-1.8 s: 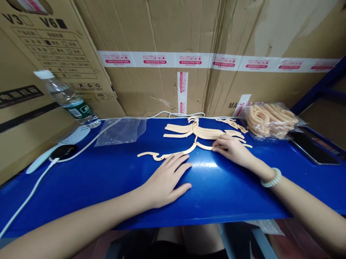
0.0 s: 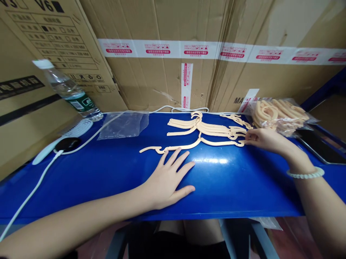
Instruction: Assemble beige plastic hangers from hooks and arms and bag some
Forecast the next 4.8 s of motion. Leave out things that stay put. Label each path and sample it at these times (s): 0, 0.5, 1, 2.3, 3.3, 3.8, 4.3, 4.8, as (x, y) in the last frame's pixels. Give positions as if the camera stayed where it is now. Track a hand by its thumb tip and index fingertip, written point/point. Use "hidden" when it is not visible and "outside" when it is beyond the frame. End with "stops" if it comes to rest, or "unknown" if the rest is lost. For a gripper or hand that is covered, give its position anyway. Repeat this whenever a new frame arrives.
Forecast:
beige hanger body with hook: (197, 127) (197, 127) (197, 127) (197, 127) (198, 126) (212, 125) (212, 127) (206, 127)
beige hanger arm piece: hidden hidden hidden (215, 121) (151, 128) (157, 131) (158, 130) (148, 132)
left hand: (194, 188)/(194, 164) (193, 184)/(195, 164) (193, 184)/(200, 171) (195, 173)/(198, 162) (170, 133)/(165, 134) (173, 135)/(166, 138) (170, 135)/(165, 138) (168, 135)/(158, 138)

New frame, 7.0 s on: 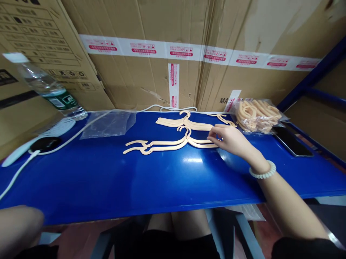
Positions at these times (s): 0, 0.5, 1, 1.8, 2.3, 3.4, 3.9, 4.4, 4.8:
beige hanger arm piece: hidden hidden hidden (224, 120) (224, 120) (229, 124) (227, 126) (227, 125) (239, 115)
right hand: (210, 137)/(212, 140) (211, 135)/(213, 138) (226, 120)/(226, 122) (233, 119)/(229, 118) unknown

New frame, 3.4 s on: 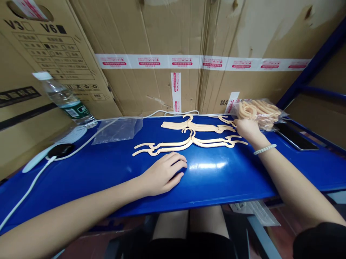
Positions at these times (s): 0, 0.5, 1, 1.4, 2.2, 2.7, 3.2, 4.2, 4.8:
beige hanger body with hook: (189, 127) (189, 127) (189, 127) (189, 127) (189, 127) (189, 125) (199, 123) (204, 128) (197, 120)
beige hanger arm piece: (230, 122) (228, 124) (228, 123) (239, 112) (166, 147) (150, 143) (143, 131) (148, 130) (140, 135)
left hand: (182, 172)/(187, 170) (181, 174)/(187, 171) (181, 174)/(187, 171) (181, 171)/(187, 169) (180, 148)/(177, 152) (171, 143)/(168, 143) (159, 132)/(156, 135) (159, 135)/(156, 136) (156, 134)/(153, 134)
right hand: (238, 125)/(236, 126) (236, 125)/(234, 126) (236, 124)/(234, 125) (240, 116)/(237, 117) (192, 141)/(192, 141) (208, 129)/(208, 129) (215, 132)/(216, 129) (215, 132)/(217, 130) (215, 136)/(217, 133)

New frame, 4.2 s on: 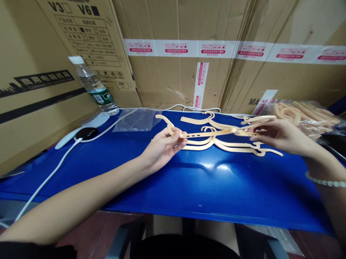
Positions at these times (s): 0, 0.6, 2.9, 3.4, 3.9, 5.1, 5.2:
beige hanger body with hook: (235, 130) (227, 120) (217, 143) stops
beige hanger arm piece: (170, 126) (161, 130) (170, 144) stops
beige hanger arm piece: hidden hidden (258, 120) (258, 120) (258, 120) (262, 118) (262, 114)
left hand: (181, 132)/(179, 133) (178, 131)/(175, 130) (204, 184)/(211, 175) (203, 183)/(211, 175) (203, 175)/(210, 170) (202, 164)/(208, 163) (201, 161)/(207, 160)

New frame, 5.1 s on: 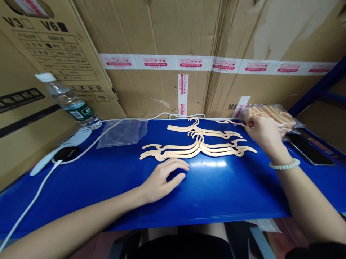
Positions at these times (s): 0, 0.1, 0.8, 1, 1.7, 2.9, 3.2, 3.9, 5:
beige hanger body with hook: (194, 129) (194, 129) (194, 129) (194, 128) (201, 122) (200, 142) (205, 126) (199, 158) (202, 149)
beige hanger arm piece: (237, 124) (235, 122) (163, 154) (159, 151) (150, 139) (149, 143) (153, 144) (152, 162) (159, 151)
left hand: (184, 174)/(190, 172) (183, 171)/(189, 169) (181, 157)/(181, 161) (176, 153)/(176, 154) (164, 139)/(161, 142) (165, 145)/(156, 148) (168, 145)/(165, 143) (187, 188)/(190, 176) (186, 182)/(190, 169)
right hand: (250, 124)/(247, 126) (246, 122)/(244, 122) (222, 127)/(224, 136) (219, 130)/(222, 136) (224, 136)/(224, 132) (224, 148)/(225, 148) (229, 144)/(228, 140) (228, 158)/(228, 158) (228, 150)/(230, 150)

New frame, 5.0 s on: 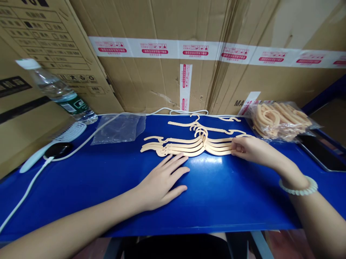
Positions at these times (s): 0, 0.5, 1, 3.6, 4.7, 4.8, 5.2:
beige hanger body with hook: (196, 123) (196, 123) (196, 123) (196, 123) (196, 123) (197, 123) (203, 115)
beige hanger arm piece: (230, 119) (230, 119) (230, 119) (235, 118) (164, 151) (160, 150) (153, 146)
left hand: (186, 186)/(191, 171) (186, 190)/(194, 179) (185, 191)/(193, 179) (186, 189)/(193, 181) (177, 156)/(174, 158) (176, 155)/(171, 154) (170, 150)/(167, 149)
right hand: (233, 152)/(235, 152) (231, 177)/(226, 181) (213, 181)/(220, 182) (249, 119)/(244, 116) (219, 128)/(216, 127) (220, 129)/(219, 130) (231, 124)/(233, 123)

